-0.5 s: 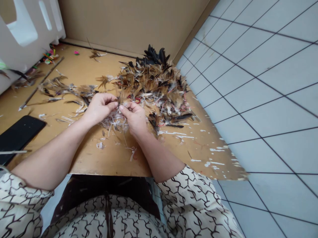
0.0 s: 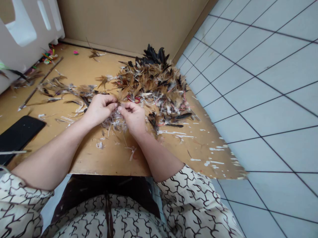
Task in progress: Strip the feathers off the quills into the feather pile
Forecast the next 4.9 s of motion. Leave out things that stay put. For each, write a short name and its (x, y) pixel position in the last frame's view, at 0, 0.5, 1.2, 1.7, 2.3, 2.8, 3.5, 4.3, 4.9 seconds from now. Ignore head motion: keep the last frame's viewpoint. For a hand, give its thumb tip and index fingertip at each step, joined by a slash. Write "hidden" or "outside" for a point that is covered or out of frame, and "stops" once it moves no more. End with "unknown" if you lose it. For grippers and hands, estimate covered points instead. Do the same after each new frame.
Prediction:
bunch of brown feathers: (121, 99) (126, 96) (129, 97) (130, 95) (131, 95) (131, 95) (128, 97) (126, 97) (126, 103)
left hand: (116, 105)/(113, 110) (120, 100)/(119, 105) (128, 105)/(123, 109) (127, 106)/(125, 111) (128, 106)/(124, 112) (128, 107)/(127, 111) (125, 110)/(122, 112) (125, 107)/(121, 110) (122, 105)/(119, 108)
right hand: (117, 107)/(122, 109) (120, 102)/(125, 107) (121, 102)/(125, 106) (121, 102)/(126, 106) (122, 101)/(127, 106) (124, 101)/(129, 107) (119, 102)/(123, 108) (120, 102)/(125, 105) (131, 92)/(135, 96)

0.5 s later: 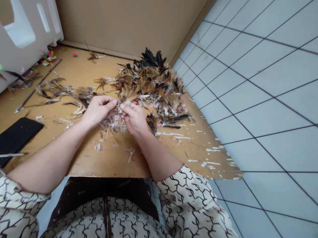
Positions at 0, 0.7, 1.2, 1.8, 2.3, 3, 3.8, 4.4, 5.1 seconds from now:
bunch of brown feathers: (125, 98) (127, 99) (129, 97) (129, 97) (130, 97) (127, 99) (125, 99) (124, 105) (115, 90)
left hand: (119, 102)/(118, 107) (126, 107)/(122, 111) (126, 108)/(123, 112) (126, 108)/(123, 114) (126, 109)/(125, 113) (124, 112)/(121, 113) (124, 109)/(120, 112) (120, 107)/(117, 110) (111, 97)/(110, 99)
right hand: (118, 104)/(124, 109) (119, 104)/(123, 108) (119, 104)/(124, 108) (120, 103)/(126, 108) (122, 103)/(128, 109) (118, 104)/(122, 110) (118, 104)/(123, 107) (129, 94)/(133, 98) (123, 116)/(123, 117)

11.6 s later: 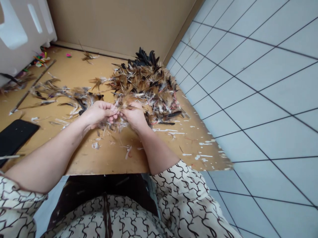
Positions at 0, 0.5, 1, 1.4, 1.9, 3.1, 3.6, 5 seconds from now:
bunch of brown feathers: (126, 103) (122, 98) (123, 98) (123, 99) (124, 100) (113, 113) (117, 116) (117, 122)
left hand: (122, 113)/(118, 114) (120, 108)/(116, 110) (120, 107)/(117, 103) (125, 106)/(117, 101) (122, 105)/(117, 102) (114, 108)/(115, 108) (122, 104)/(118, 107) (114, 106)/(120, 108)
right hand: (117, 108)/(121, 110) (113, 106)/(118, 107) (114, 103)/(119, 107) (113, 102)/(118, 107) (113, 103)/(117, 108) (114, 107)/(112, 114) (119, 101)/(117, 106) (116, 104)/(118, 106)

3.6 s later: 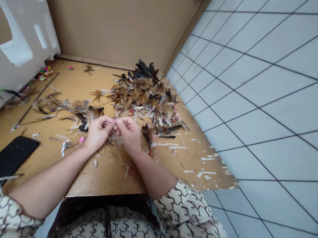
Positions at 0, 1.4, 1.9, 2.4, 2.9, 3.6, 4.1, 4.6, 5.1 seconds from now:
bunch of brown feathers: (115, 134) (115, 140) (114, 139) (115, 138) (116, 137) (114, 137) (114, 139) stops
thin white strip: (115, 122) (115, 121) (115, 121) (115, 121) (116, 122) (114, 124) (113, 127) (111, 128) (112, 125)
left hand: (119, 123)/(116, 125) (113, 123)/(118, 125) (114, 123)/(114, 120) (113, 122)/(114, 122) (114, 125)/(115, 128) (117, 125)/(114, 121) (117, 124)/(112, 122) stops
right hand: (117, 119)/(115, 123) (114, 122)/(116, 124) (115, 122)/(116, 125) (116, 124)/(116, 126) (115, 123)/(119, 124) (113, 126)/(118, 126) (113, 130)/(116, 130) (112, 129)/(115, 131) (115, 128)/(115, 132)

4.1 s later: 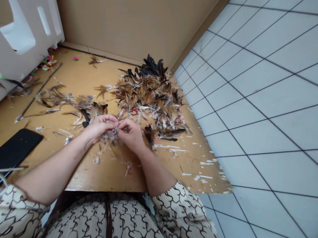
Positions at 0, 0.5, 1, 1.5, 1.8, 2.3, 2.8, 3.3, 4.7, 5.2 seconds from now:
thin white strip: (117, 128) (115, 128) (116, 125) (118, 123) (121, 123) (121, 122) (120, 123) (121, 122) (115, 120) (113, 123)
left hand: (121, 125)/(116, 122) (118, 126)/(116, 121) (120, 124)/(115, 120) (122, 124)/(115, 120) (124, 124)/(120, 120) (120, 124)/(120, 125) (119, 123)/(120, 124) (118, 123)/(119, 125) (117, 114)/(112, 114) (116, 119)/(108, 112)
right hand: (117, 130)/(120, 130) (116, 129)/(119, 131) (119, 128)/(118, 133) (121, 126)/(118, 130) (122, 124)/(120, 128) (123, 124)/(121, 128) (123, 124)/(121, 128) (122, 125)/(121, 128) (119, 127)/(116, 132) (116, 130)/(115, 133)

